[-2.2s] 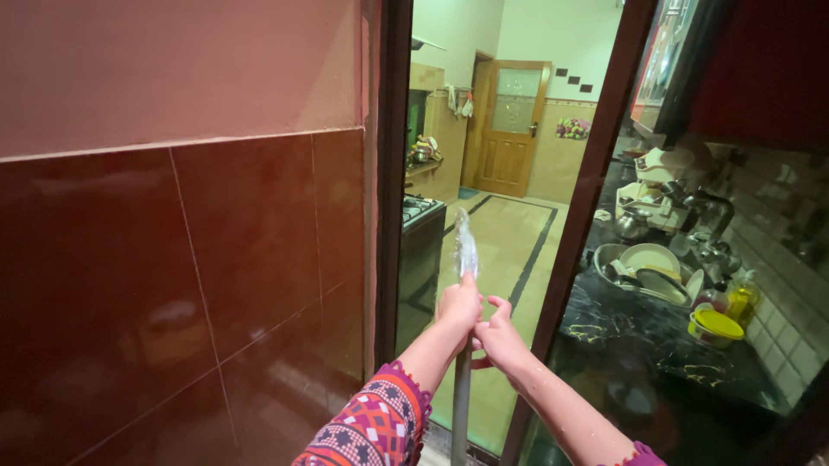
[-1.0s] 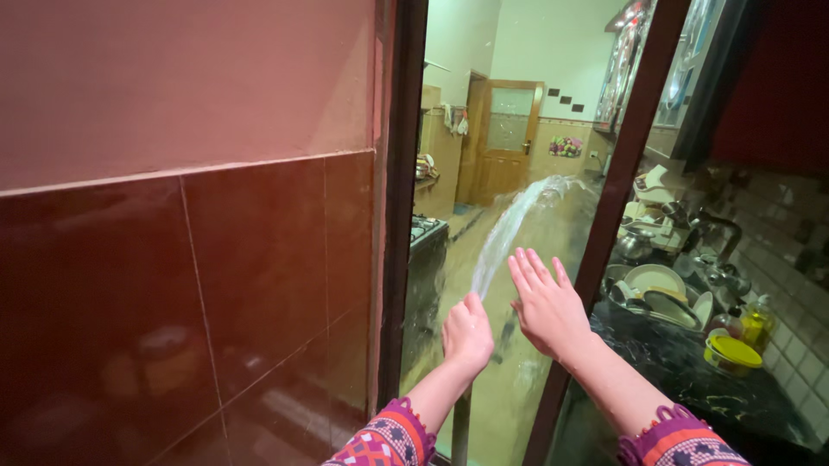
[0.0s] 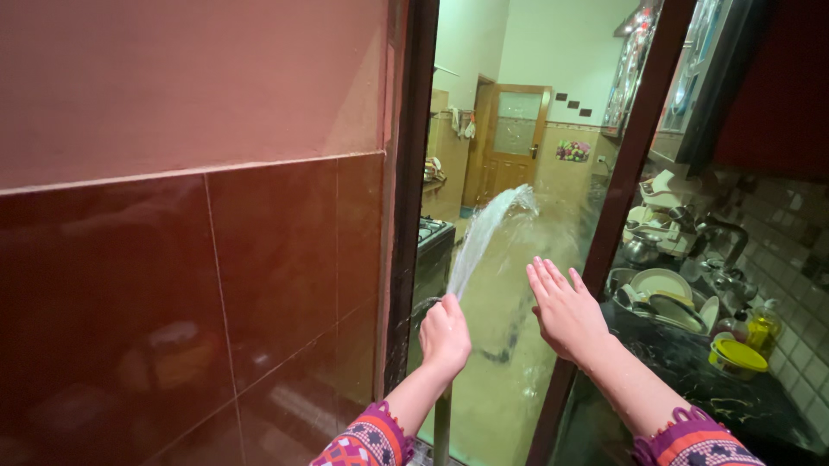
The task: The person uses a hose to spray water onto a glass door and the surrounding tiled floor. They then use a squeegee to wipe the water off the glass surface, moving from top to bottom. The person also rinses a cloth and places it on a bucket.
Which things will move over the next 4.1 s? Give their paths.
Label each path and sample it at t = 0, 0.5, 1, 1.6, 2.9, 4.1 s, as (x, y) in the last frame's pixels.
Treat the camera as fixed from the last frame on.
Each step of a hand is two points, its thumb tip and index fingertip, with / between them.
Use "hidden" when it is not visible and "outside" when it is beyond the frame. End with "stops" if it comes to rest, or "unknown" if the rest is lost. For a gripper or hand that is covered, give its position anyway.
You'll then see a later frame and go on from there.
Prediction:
grey water hose: (442, 427) (415, 427) (399, 426) (392, 423) (421, 385) (448, 400)
left hand: (446, 294)/(453, 316) (409, 296)/(419, 316) (390, 305)/(400, 325) (384, 302)/(394, 319) (438, 272)/(444, 295) (467, 291)/(473, 315)
right hand: (538, 311)/(532, 266) (505, 293)/(498, 250) (486, 288)/(477, 244) (484, 286)/(472, 240) (515, 268)/(507, 227) (553, 290)/(544, 252)

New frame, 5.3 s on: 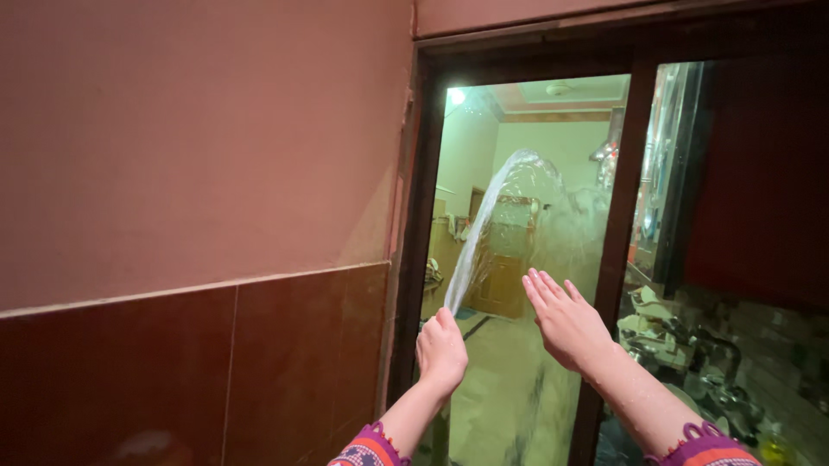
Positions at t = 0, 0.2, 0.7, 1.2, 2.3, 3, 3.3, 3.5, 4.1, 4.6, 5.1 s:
grey water hose: (440, 434) (433, 433) (420, 452) outside hidden outside outside outside outside outside outside
left hand: (441, 308)/(451, 328) (430, 312)/(440, 331) (420, 348)/(426, 364) (441, 379)/(448, 401) (532, 446)/(531, 461) outside outside outside outside outside outside
right hand: (546, 317)/(530, 278) (537, 319)/(522, 278) (523, 328)/(511, 289) (521, 368)/(510, 330) (596, 446)/(585, 409) outside/(671, 454) outside outside outside outside outside

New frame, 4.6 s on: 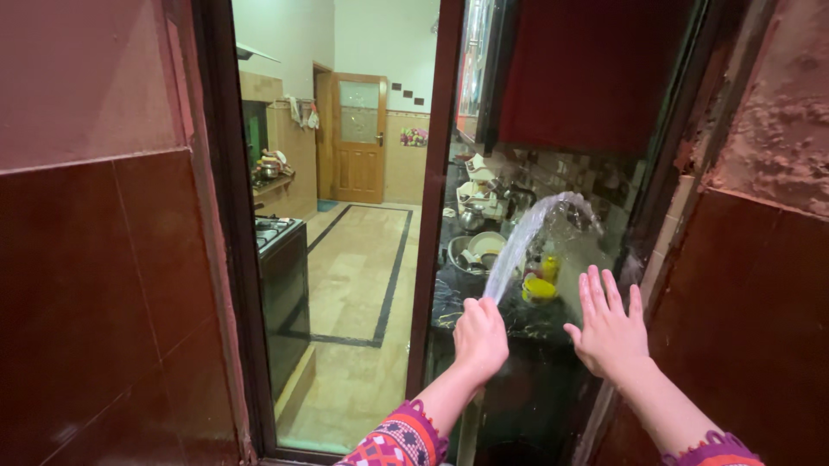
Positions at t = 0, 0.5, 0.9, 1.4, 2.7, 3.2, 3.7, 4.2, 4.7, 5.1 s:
grey water hose: (469, 430) (455, 427) (430, 417) (419, 381) (331, 277) hidden hidden hidden hidden (303, 279)
left hand: (486, 296)/(483, 314) (460, 295)/(453, 314) (446, 287)/(431, 308) (420, 256)/(407, 275) (347, 190)/(346, 193) (335, 208)/(332, 200) (321, 211)/(316, 202) (304, 191)/(306, 201) (300, 199)/(301, 206) (289, 211)/(296, 227)
right hand: (569, 325)/(586, 275) (579, 317)/(595, 268) (541, 320)/(552, 274) (442, 288)/(449, 267) (390, 176)/(388, 140) (370, 192)/(373, 175) (370, 149)/(367, 114) (382, 213)/(354, 204) (370, 206)/(369, 189) (323, 250)/(321, 260)

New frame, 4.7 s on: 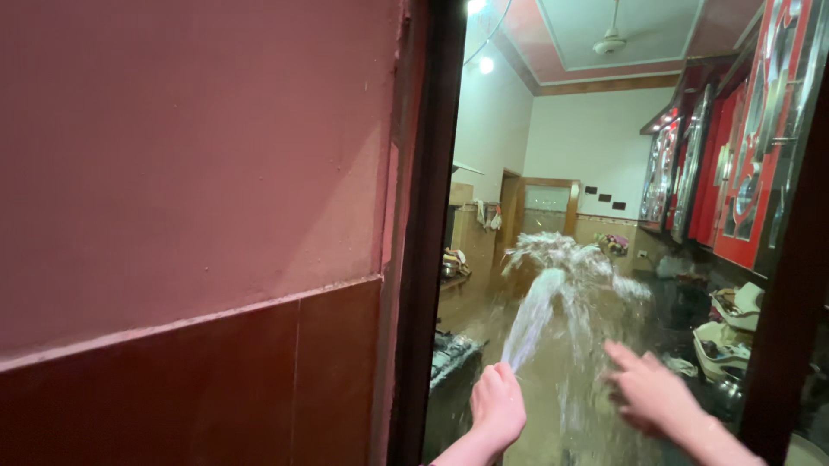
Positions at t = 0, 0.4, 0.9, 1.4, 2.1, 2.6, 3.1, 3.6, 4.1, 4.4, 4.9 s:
left hand: (505, 372)/(504, 379) (489, 388)/(494, 407) (485, 404)/(490, 422) (546, 398)/(543, 406) (547, 425)/(537, 424) outside/(550, 464) outside outside outside outside outside
right hand: (612, 400)/(607, 367) (529, 455)/(522, 463) outside outside outside outside outside outside outside outside outside

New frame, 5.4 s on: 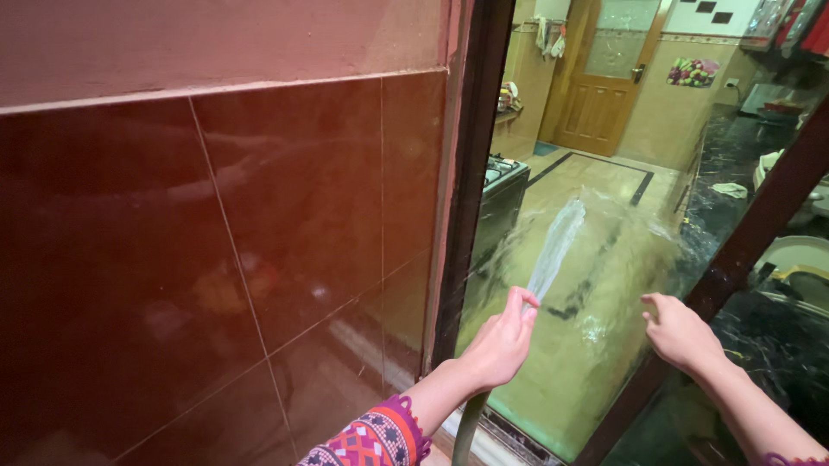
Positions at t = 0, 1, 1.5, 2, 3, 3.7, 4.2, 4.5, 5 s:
grey water hose: (468, 427) (465, 425) (465, 431) (459, 431) (472, 411) (472, 368) (481, 307) (504, 269) hidden
left hand: (530, 312)/(529, 303) (515, 303)/(513, 292) (515, 310)/(511, 302) (508, 307)/(504, 297) (527, 285)/(522, 273) (530, 244)/(524, 234) (551, 188)/(546, 176) (588, 154)/(585, 142) (617, 100)/(612, 89)
right hand: (648, 318)/(649, 300) (633, 319)/(643, 265) (614, 314)/(625, 261) (608, 317)/(617, 263) (617, 310)/(631, 255) (617, 275)/(629, 215) (624, 243)/(639, 183) (636, 206)/(655, 141) (635, 176)/(648, 108)

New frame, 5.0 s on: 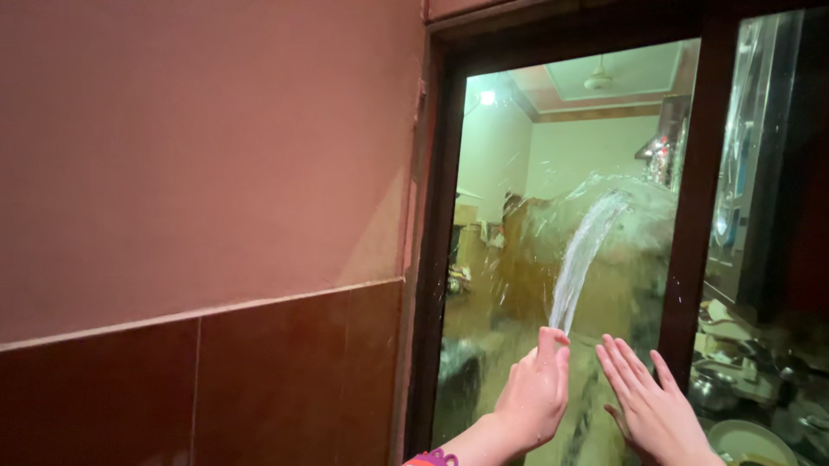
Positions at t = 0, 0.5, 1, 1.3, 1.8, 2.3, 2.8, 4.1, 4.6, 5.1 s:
left hand: (563, 354)/(559, 342) (512, 339)/(507, 333) (520, 400)/(517, 391) (575, 424)/(572, 413) outside/(706, 456) outside outside outside outside outside
right hand: (607, 405)/(598, 344) (611, 414)/(613, 361) (620, 427)/(610, 365) (655, 438)/(646, 372) outside/(781, 415) outside outside outside outside outside

